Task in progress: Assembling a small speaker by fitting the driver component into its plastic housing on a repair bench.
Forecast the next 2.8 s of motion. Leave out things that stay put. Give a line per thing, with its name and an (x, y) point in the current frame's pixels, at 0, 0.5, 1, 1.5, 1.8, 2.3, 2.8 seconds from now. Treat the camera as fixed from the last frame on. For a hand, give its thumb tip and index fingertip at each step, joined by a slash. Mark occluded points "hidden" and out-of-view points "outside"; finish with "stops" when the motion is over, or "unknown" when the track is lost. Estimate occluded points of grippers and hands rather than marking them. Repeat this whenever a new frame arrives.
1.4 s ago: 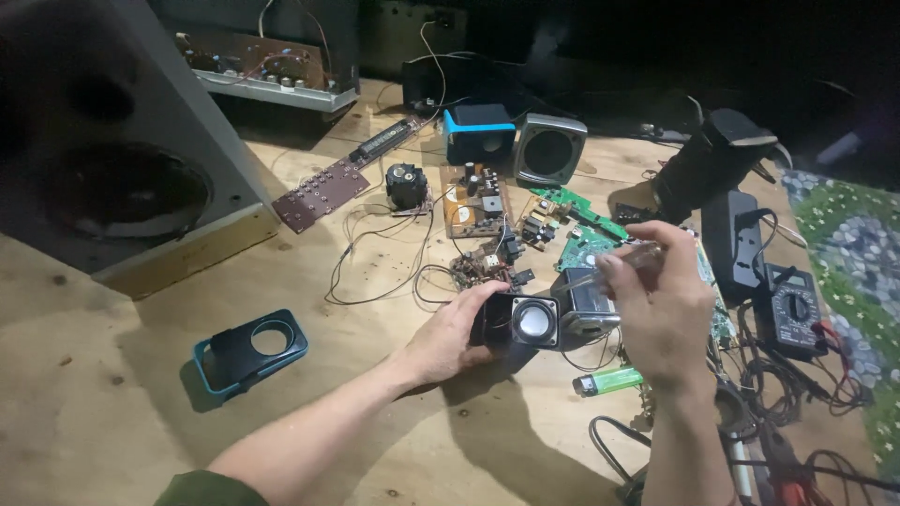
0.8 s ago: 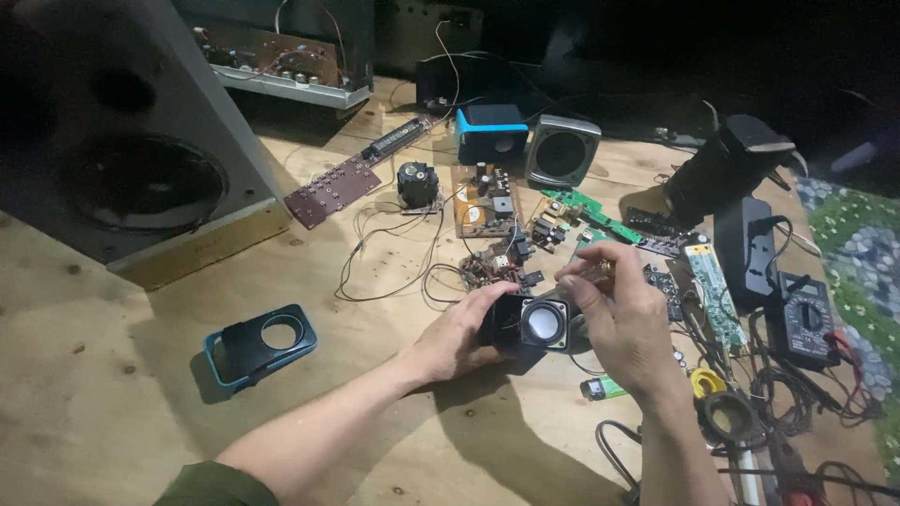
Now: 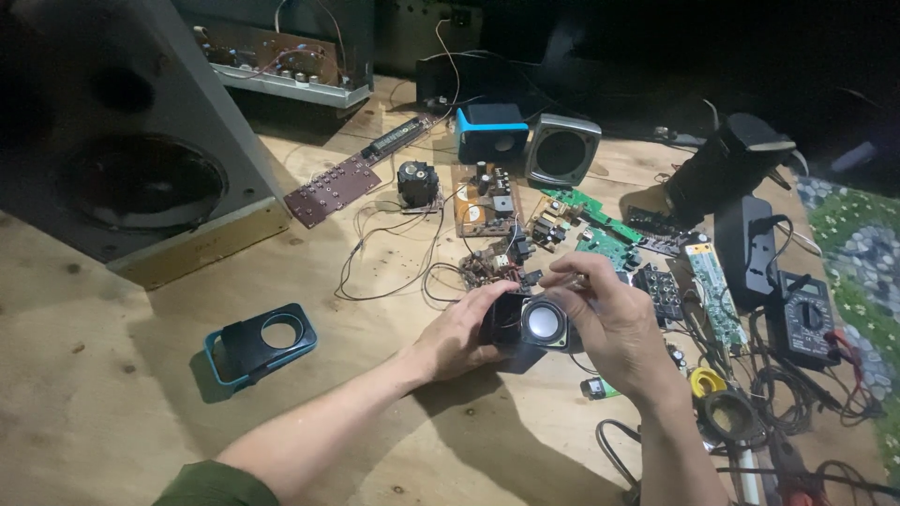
small clear-handled screwdriver: (561, 282) (559, 278) (567, 277) (603, 290) (561, 307) stops
right hand: (552, 291)/(552, 269) (542, 287)/(546, 239) (559, 272)/(567, 261) (597, 271)/(601, 264) (562, 305)/(559, 293) (557, 306)/(553, 299) (557, 312)/(555, 304)

